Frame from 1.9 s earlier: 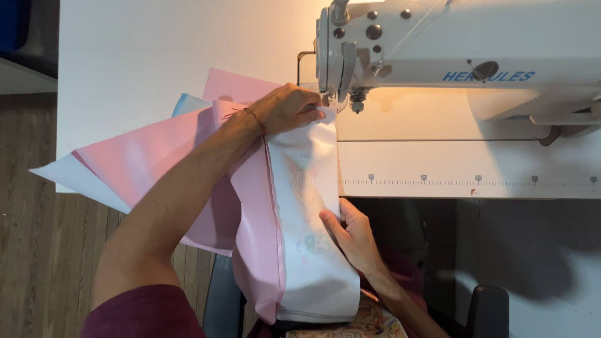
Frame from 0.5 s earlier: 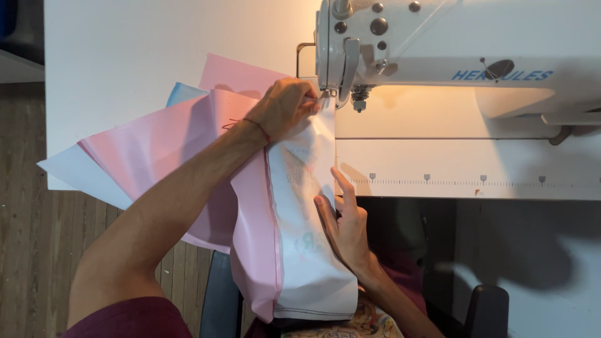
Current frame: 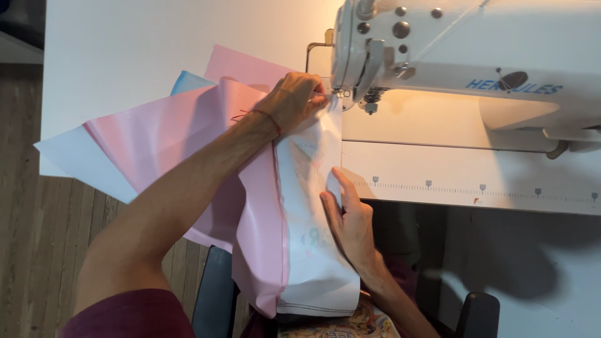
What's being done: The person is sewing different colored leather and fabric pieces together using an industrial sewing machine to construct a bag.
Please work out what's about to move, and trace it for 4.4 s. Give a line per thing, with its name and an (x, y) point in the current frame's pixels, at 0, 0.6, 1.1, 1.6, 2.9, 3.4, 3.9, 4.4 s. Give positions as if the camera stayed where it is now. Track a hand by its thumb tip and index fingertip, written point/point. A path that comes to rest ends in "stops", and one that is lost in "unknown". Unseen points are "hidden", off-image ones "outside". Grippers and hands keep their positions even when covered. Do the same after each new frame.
pink, white and black bag panel: (258, 197) (261, 194) (262, 193) (254, 187) (230, 201) (234, 211) (260, 230) (256, 228)
left hand: (325, 102)/(318, 99) (327, 99)/(318, 96) (328, 98)/(320, 95) (327, 113)/(323, 90) outside/(312, 329) outside/(308, 312) outside/(314, 325) outside
right hand: (323, 197)/(337, 171) (323, 194)/(336, 170) (324, 193)/(336, 169) (327, 210)/(346, 194) (315, 271)/(306, 261) (320, 308)/(314, 296) outside/(326, 324) (326, 324)/(323, 328)

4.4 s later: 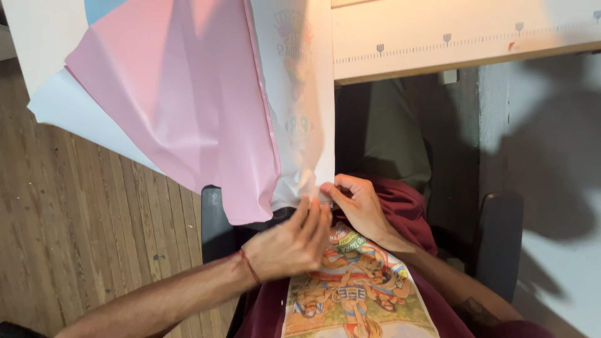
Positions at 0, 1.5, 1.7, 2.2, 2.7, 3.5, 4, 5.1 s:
pink, white and black bag panel: (221, 103) (196, 97) (188, 93) (191, 97) (180, 94) (184, 98) (181, 98) (180, 94)
left hand: (312, 237)/(318, 211) (298, 71)/outside (297, 68)/outside (296, 67)/outside (297, 63)/outside (293, 66)/outside (292, 72)/outside (292, 61)/outside
right hand: (325, 189)/(323, 194) (315, 186)/(310, 187) (315, 186)/(316, 190) (314, 186)/(313, 188) (443, 54)/(462, 36) outside (387, 88)/(393, 85) (303, 155)/(296, 154)

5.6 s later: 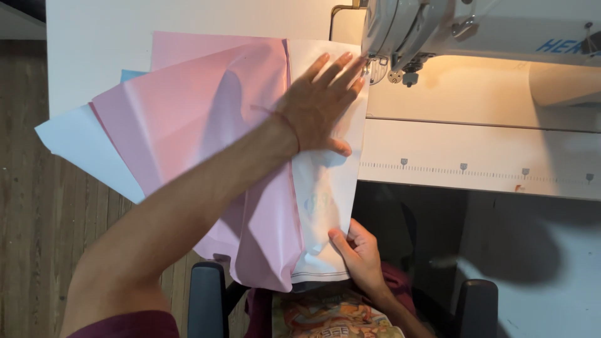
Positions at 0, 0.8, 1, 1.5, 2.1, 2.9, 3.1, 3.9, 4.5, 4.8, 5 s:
pink, white and black bag panel: (249, 158) (250, 160) (252, 158) (255, 160) (250, 163) (251, 151) (250, 150) (247, 143) (245, 136) stops
left hand: (350, 160)/(361, 85) (336, 135)/(348, 87) (338, 136)/(352, 91) (345, 132)/(358, 92) (341, 140)/(358, 91) (340, 128)/(360, 79) (340, 123)/(361, 74) (345, 148)/(355, 86) (343, 139)/(355, 77) (343, 133)/(356, 70) (343, 129)/(356, 67)
right hand: (332, 235)/(326, 228) (327, 240)/(327, 237) (329, 238)/(329, 236) (338, 240)/(334, 240) (337, 237)/(330, 238) (340, 224)/(332, 225) (342, 220)/(333, 219) (338, 223)/(340, 232) (342, 216)/(341, 226) (342, 211)/(339, 219) (343, 208)/(340, 214)

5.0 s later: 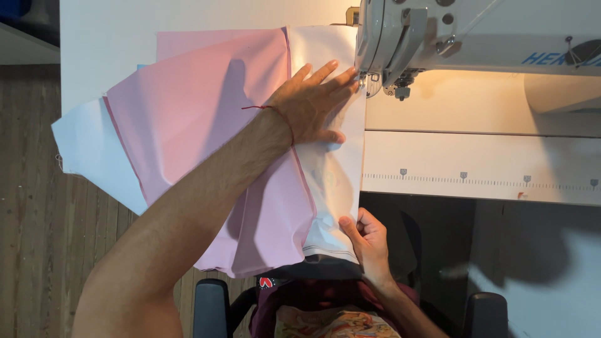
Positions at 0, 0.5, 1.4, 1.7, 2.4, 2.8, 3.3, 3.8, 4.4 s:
pink, white and black bag panel: (246, 146) (242, 133) (234, 133) (226, 131) (230, 128) (234, 128) (231, 126) (231, 134) (182, 93)
left hand: (343, 140)/(353, 80) (340, 130)/(356, 69) (345, 157)/(353, 84) (345, 160)/(355, 85) (344, 152)/(355, 74) (340, 152)/(355, 73) (334, 141)/(356, 63) (98, 183)/(76, 166) (60, 97)/(9, 79)
right hand: (345, 217)/(343, 224) (347, 205)/(342, 210) (338, 210)/(332, 210) (342, 217)/(343, 220) (349, 207)/(348, 211) (349, 205)/(345, 208) (356, 197)/(347, 201) (358, 205)/(346, 199) (334, 207)/(323, 206)

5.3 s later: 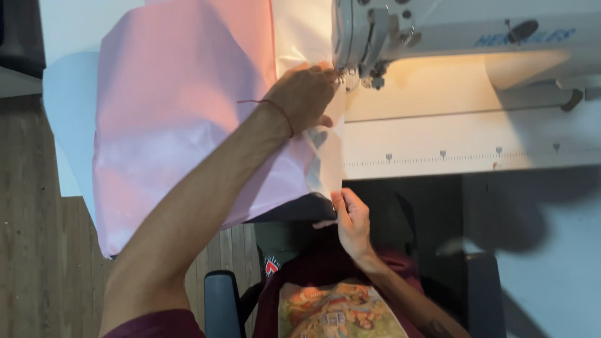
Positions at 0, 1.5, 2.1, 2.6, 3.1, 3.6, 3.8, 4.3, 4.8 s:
pink, white and black bag panel: (207, 117) (212, 109) (213, 112) (212, 117) (213, 99) (213, 102) (216, 102) (225, 122) (226, 125)
left hand: (324, 129)/(327, 89) (324, 118)/(339, 66) (333, 94)/(331, 47) (338, 90)/(333, 42) (347, 94)/(334, 36) (344, 103)/(339, 34) (350, 124)/(328, 85) (324, 181)/(334, 161) (325, 186)/(333, 173)
right hand: (335, 195)/(325, 202) (344, 183)/(332, 190) (344, 181)/(334, 194) (342, 182)/(346, 192) (343, 173)/(355, 188) (345, 173)/(360, 182) (349, 186)/(349, 165) (337, 208)/(340, 200) (352, 198)/(354, 191)

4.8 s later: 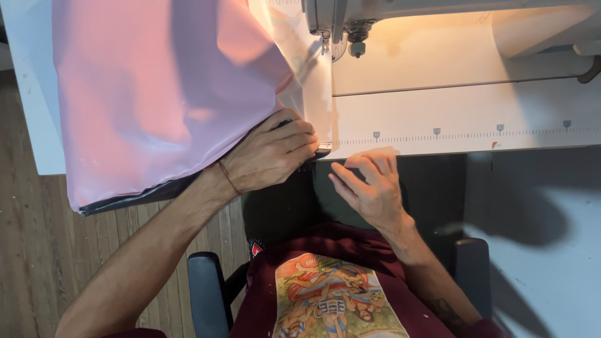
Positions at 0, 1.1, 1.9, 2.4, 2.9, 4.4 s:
pink, white and black bag panel: (188, 94) (186, 85) (181, 83) (186, 80) (179, 75) (178, 85)
left hand: (301, 163)/(311, 149) (307, 159)/(312, 106) (308, 149)/(311, 98) (308, 145)/(323, 94) (307, 140)/(322, 88) (319, 52)/(315, 20)
right hand: (334, 176)/(336, 168) (330, 164)/(324, 146) (331, 150)/(326, 134) (331, 147)/(326, 132) (329, 141)/(327, 122) (325, 139)/(323, 116)

